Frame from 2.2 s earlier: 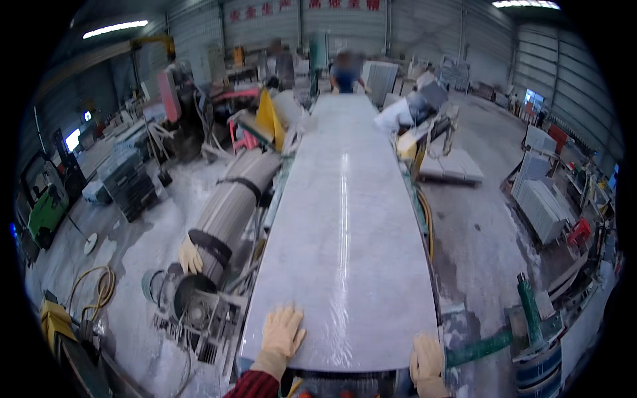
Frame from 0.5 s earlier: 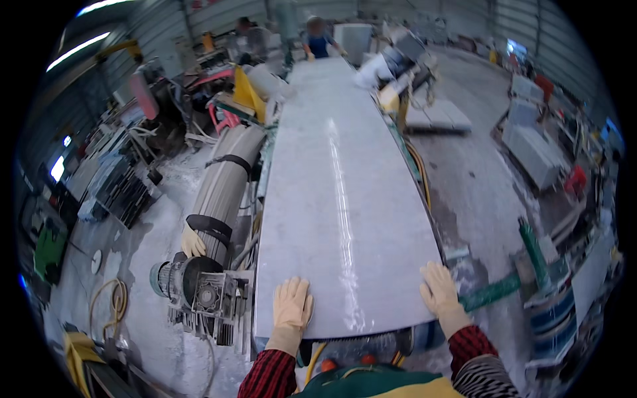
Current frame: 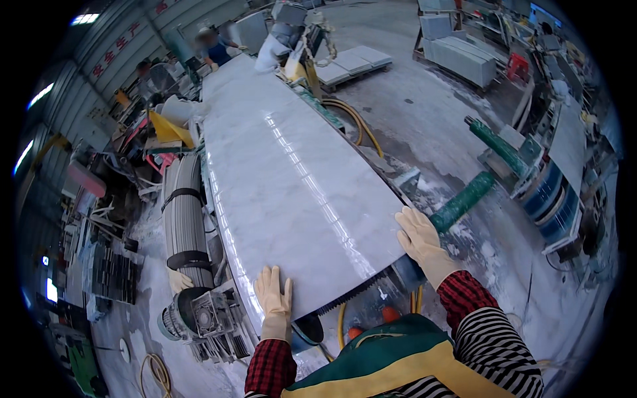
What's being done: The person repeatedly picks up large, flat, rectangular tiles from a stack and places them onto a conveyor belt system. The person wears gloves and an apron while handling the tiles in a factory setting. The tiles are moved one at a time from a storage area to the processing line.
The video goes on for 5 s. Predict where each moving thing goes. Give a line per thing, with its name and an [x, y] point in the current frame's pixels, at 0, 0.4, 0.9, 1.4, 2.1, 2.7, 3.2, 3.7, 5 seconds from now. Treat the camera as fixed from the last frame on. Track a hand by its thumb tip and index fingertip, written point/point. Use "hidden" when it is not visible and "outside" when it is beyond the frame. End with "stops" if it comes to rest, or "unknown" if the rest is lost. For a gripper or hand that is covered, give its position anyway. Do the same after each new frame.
polished light grey rectangular stone tile: [318, 252] [330, 252] [330, 236] [326, 219] [308, 258] [300, 240] [304, 240] [324, 265] [355, 269]
left hand: [290, 284]/[277, 270] [348, 296]/[343, 266] [316, 294]/[320, 262] [290, 291]/[300, 250] [312, 302]/[305, 277] [298, 338]/[283, 323] [300, 343]/[284, 326] [283, 331]/[293, 328] [295, 268]/[277, 270]
right hand: [404, 234]/[404, 218] [427, 272]/[432, 251] [424, 280]/[426, 261] [428, 280]/[432, 262] [333, 272]/[328, 269] [362, 229]/[359, 232] [366, 232]/[365, 236] [368, 281]/[369, 275] [361, 317]/[363, 318]

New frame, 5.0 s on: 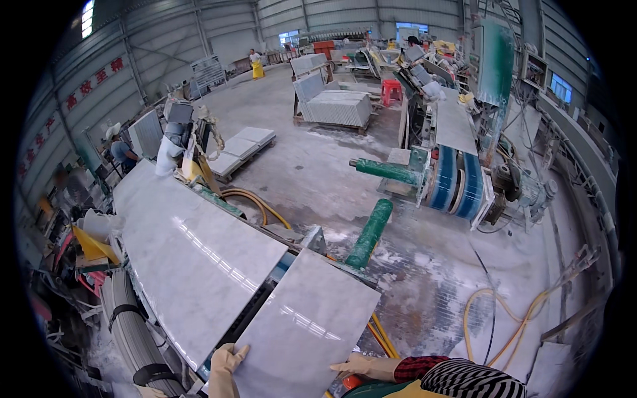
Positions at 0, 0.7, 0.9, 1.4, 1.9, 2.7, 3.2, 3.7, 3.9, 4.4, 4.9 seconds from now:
polished light grey rectangular stone tile: [303, 330] [302, 289] [338, 244] [433, 199] [449, 212] [449, 210] [450, 203] [455, 183] [456, 182] [454, 179] [454, 177]
left hand: [248, 349]/[234, 357] [231, 333]/[216, 336] [271, 279]/[261, 295] [398, 203]/[394, 216] [413, 212]/[407, 224] [414, 228]/[416, 240] [417, 230]/[417, 239] [424, 204]/[426, 212] [424, 205]/[427, 212] [424, 203]/[428, 210] [424, 199]/[429, 206]
right hand: [331, 368]/[335, 368] [339, 320]/[334, 315] [371, 265]/[363, 264] [458, 191]/[456, 199] [476, 205]/[470, 210] [475, 254]/[466, 263] [478, 241]/[468, 253] [478, 217]/[471, 229] [479, 216]/[473, 227] [480, 212]/[473, 223] [479, 208]/[473, 220]

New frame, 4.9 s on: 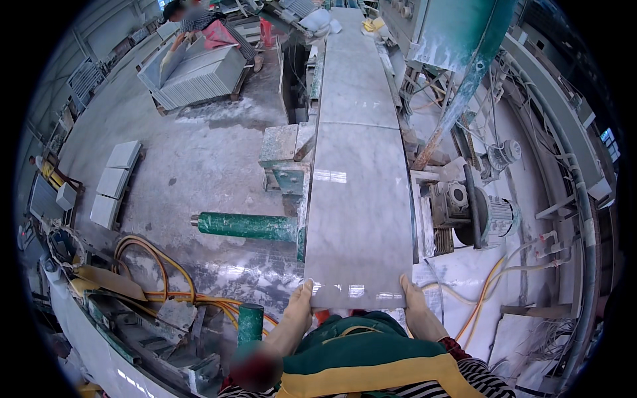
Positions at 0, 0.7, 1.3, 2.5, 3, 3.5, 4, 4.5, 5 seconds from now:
polished light grey rectangular stone tile: [359, 212] [362, 206] [361, 204] [366, 213] [365, 202] [363, 201] [357, 195] stops
left hand: [307, 281]/[318, 284] [311, 279]/[320, 281] [309, 286]/[314, 289] [263, 294]/[275, 292] [227, 345]/[235, 338] outside outside [233, 340]/[236, 332] [331, 281]/[329, 252]
right hand: [405, 274]/[395, 282] [407, 270]/[398, 273] [406, 274]/[399, 279] [356, 208]/[359, 187] [336, 261]/[332, 238] [307, 259]/[304, 240] [385, 257]/[385, 239] [425, 255]/[424, 242] [378, 220]/[384, 198]

